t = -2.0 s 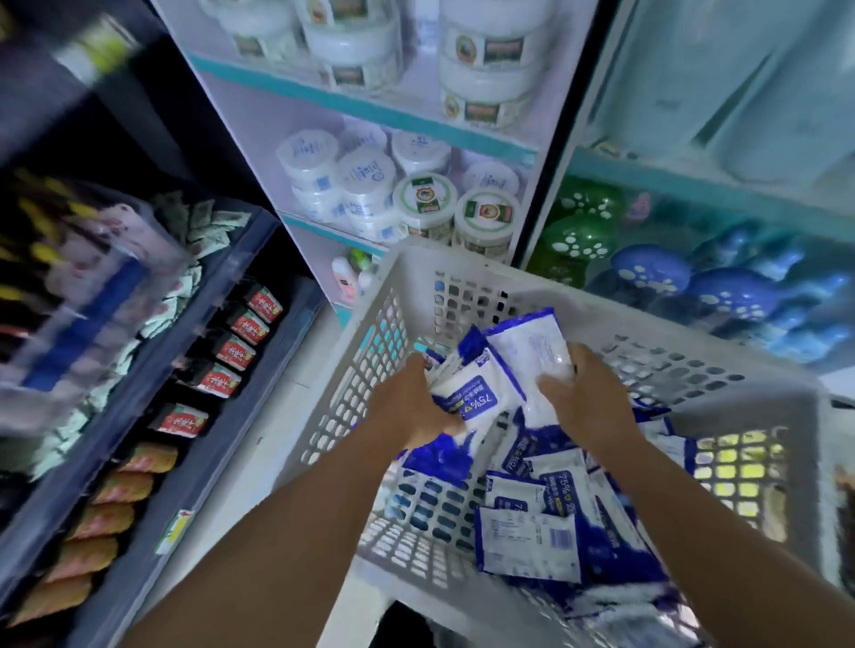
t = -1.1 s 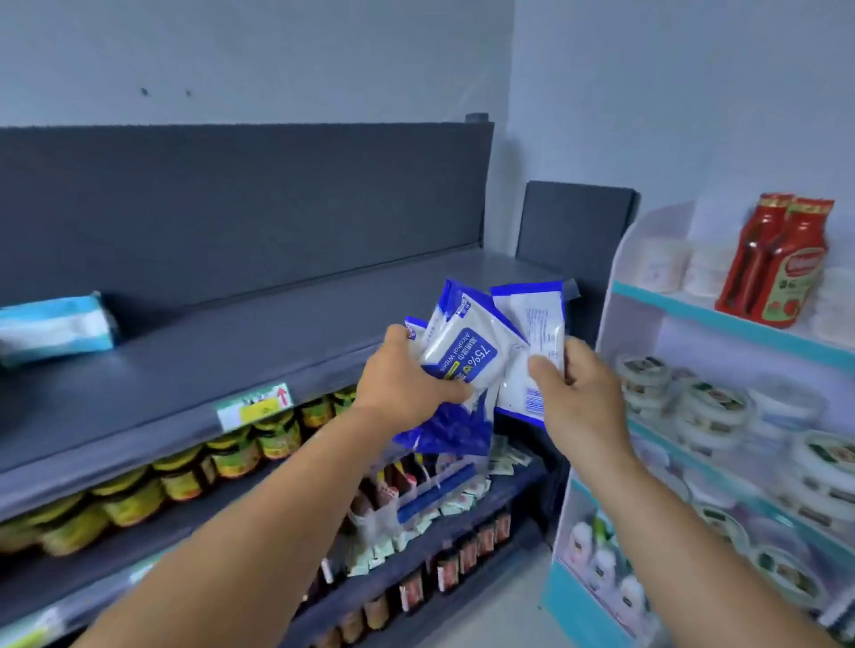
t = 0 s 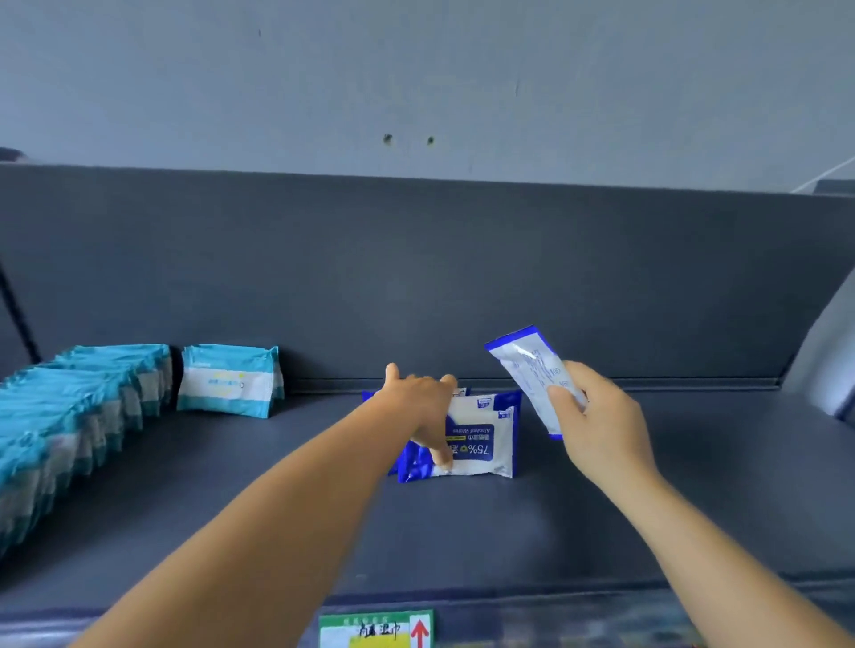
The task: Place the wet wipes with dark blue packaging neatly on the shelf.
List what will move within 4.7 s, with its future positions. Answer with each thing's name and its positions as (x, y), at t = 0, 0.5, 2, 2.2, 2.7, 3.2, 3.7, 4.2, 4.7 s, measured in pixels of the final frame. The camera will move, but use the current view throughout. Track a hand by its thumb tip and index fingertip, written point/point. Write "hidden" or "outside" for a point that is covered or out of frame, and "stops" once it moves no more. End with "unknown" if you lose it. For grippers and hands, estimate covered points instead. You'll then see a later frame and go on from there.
bunch of dark blue wet wipe packs: (465, 436) (436, 413) (430, 421) (412, 420) (426, 411) (431, 408) (433, 399) (449, 409) (447, 441)
dark blue wet wipe pack: (537, 377) (449, 456) (498, 409) (469, 419) (440, 443) (428, 425) (451, 467) (451, 467) hidden
left hand: (450, 464)/(445, 394) (403, 448)/(406, 377) (416, 408)/(414, 401) (401, 398)/(398, 414) (423, 437)/(389, 374) (422, 406)/(400, 370) (410, 392)/(410, 377) (413, 389)/(413, 383) (441, 476)/(424, 447)
right hand: (564, 387)/(542, 372) (465, 487)/(442, 445) (515, 402)/(534, 361) (488, 423)/(507, 406) (458, 453)/(501, 396) (437, 434)/(476, 375) (465, 372)/(463, 359) (481, 369)/(486, 383) (480, 455)/(510, 453)

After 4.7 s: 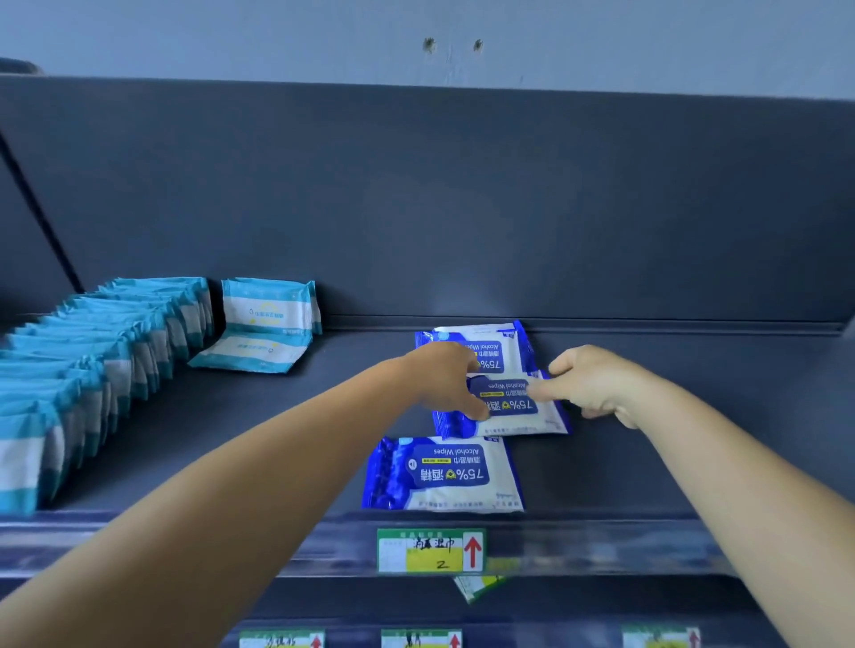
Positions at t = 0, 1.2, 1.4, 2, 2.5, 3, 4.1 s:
bunch of dark blue wet wipe packs: (492, 377) (474, 377) (468, 365) (457, 334) (485, 392) (486, 373) (478, 337)
dark blue wet wipe pack: hidden (543, 355) (552, 395) (516, 376) (533, 397) hidden hidden
left hand: (487, 410)/(467, 383) (456, 390)/(445, 374) (444, 374)/(432, 363) (426, 253)/(453, 252) (536, 344)/(545, 369) (486, 335)/(465, 321) (462, 350)/(440, 270)
right hand: (527, 391)/(555, 391) (570, 363)/(554, 351) (581, 393)/(556, 379) (543, 371)/(519, 350) (546, 310)/(528, 321) (496, 422)/(500, 345) (492, 365)/(504, 323)

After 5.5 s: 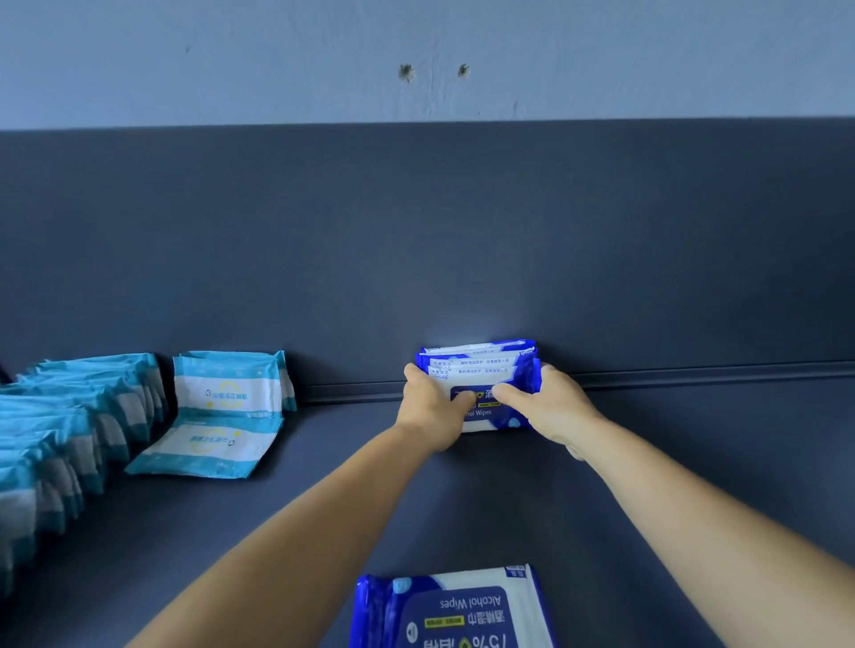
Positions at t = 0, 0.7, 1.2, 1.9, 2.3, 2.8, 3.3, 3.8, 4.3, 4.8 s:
bunch of dark blue wet wipe packs: (481, 385) (487, 414) (502, 485) (493, 406) (483, 382) (484, 385) (493, 396) (498, 433) (497, 449) (497, 419)
left hand: (468, 389)/(437, 381) (480, 433)/(438, 414) (486, 586)/(446, 513) (453, 419)/(439, 368) (482, 409)/(446, 375) (477, 406)/(428, 360) (459, 416)/(445, 359) (480, 445)/(447, 448) (485, 477)/(440, 422) (482, 433)/(440, 384)
right hand: (497, 386)/(511, 381) (495, 420)/(532, 406) (507, 510)/(540, 472) (515, 418)/(531, 391) (521, 356)/(518, 378) (491, 384)/(519, 370) (523, 418)/(530, 374) (528, 447)/(556, 431) (538, 454)/(535, 449) (537, 427)/(547, 402)

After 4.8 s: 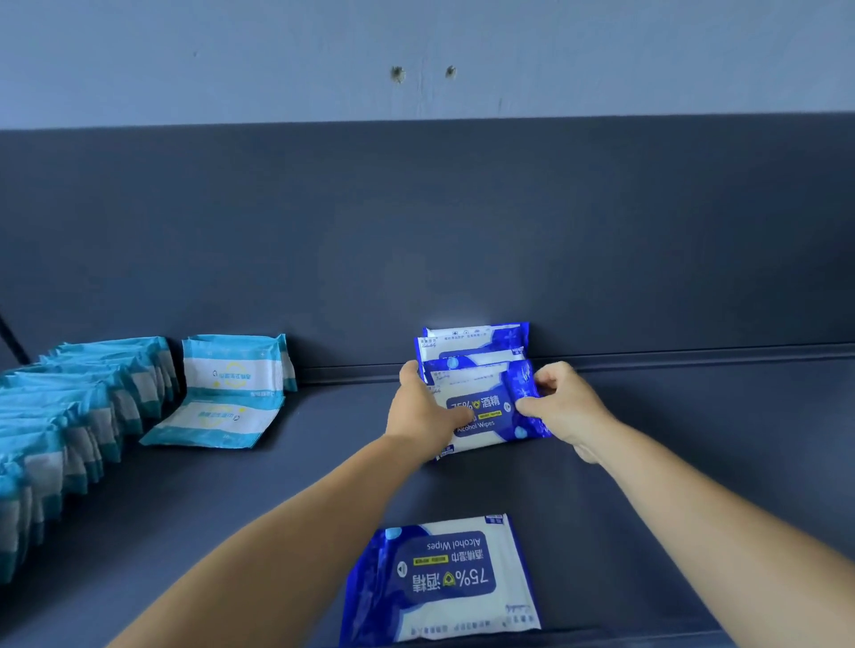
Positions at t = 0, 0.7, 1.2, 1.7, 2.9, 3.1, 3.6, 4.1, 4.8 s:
bunch of dark blue wet wipe packs: (477, 387) (480, 363) (478, 364) (485, 372) (448, 427) (448, 427) (479, 378) (482, 369) (480, 363)
small stack of dark blue wet wipe packs: (441, 580) (441, 580) (441, 580) (441, 580) (497, 428) (481, 451) (485, 421) (478, 385) (481, 377)
left hand: (467, 406)/(429, 363) (467, 390)/(426, 333) (468, 401)/(430, 328) (468, 405)/(431, 320) (483, 479)/(459, 469) (442, 462)/(451, 442) (490, 473)/(443, 387) (485, 408)/(427, 336) (464, 390)/(438, 335)
right hand: (519, 402)/(529, 380) (517, 374)/(529, 345) (509, 393)/(518, 357) (516, 400)/(541, 364) (492, 457)/(497, 465) (523, 448)/(562, 425) (505, 450)/(536, 400) (494, 406)/(516, 364) (495, 393)/(511, 350)

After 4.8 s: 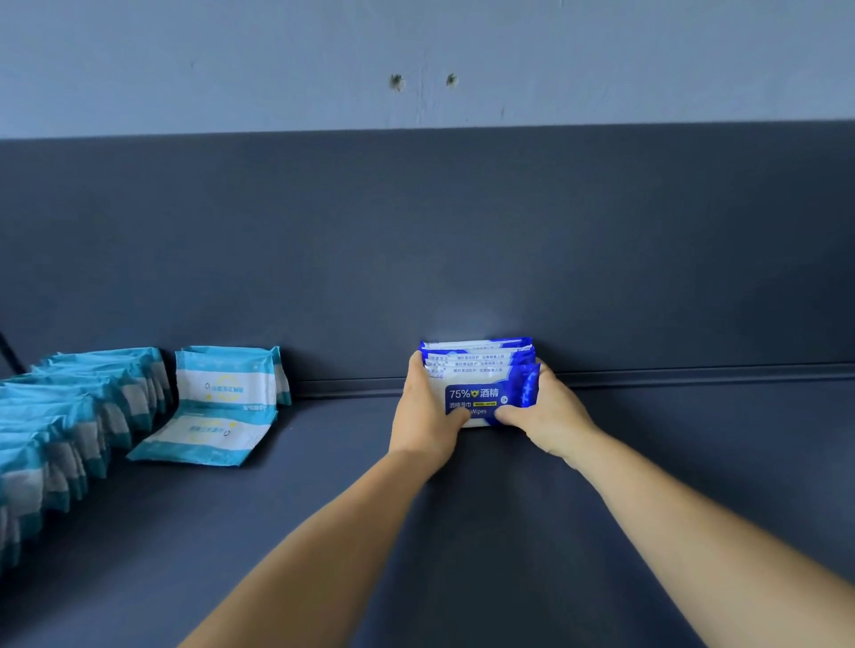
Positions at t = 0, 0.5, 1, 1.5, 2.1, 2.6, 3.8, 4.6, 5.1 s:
left hand: (463, 408)/(437, 350) (450, 422)/(430, 374) (450, 438)/(416, 390) (498, 527)/(455, 470) unknown
right hand: (495, 412)/(513, 366) (506, 423)/(521, 376) (506, 438)/(531, 395) (564, 521)/(621, 452) unknown

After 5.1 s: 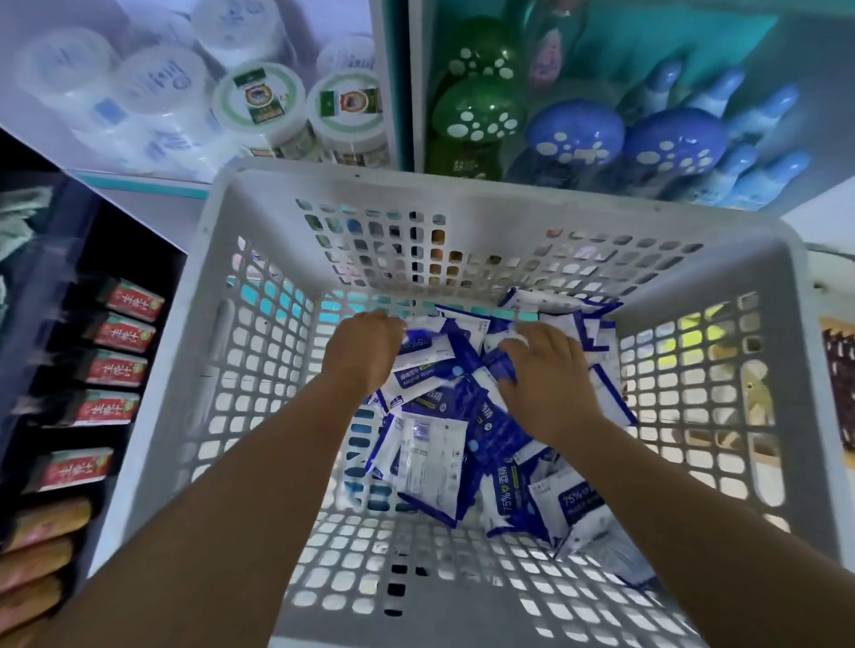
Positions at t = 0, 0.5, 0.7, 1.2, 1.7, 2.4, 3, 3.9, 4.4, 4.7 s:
handful of dark blue wet wipe packs: (421, 358) (410, 345) (407, 351) (421, 363) (406, 378) (437, 367) (447, 377) (291, 253) hidden hidden
handful of dark blue wet wipe packs: hidden hidden hidden hidden hidden (528, 393) (537, 397) (571, 236) hidden hidden
left hand: (386, 335)/(397, 323) (400, 345)/(386, 311) (405, 354)/(373, 305) (428, 383)/(400, 330) (447, 330)/(419, 341) (427, 400)/(411, 348) (442, 406)/(428, 357) (326, 358)/(249, 264) unknown
right hand: (498, 372)/(502, 330) (468, 406)/(479, 345) (481, 405)/(489, 364) (528, 353)/(518, 328) (451, 366)/(443, 337) (548, 421)/(530, 313) (528, 413)/(532, 361) (544, 280)/(594, 274) unknown

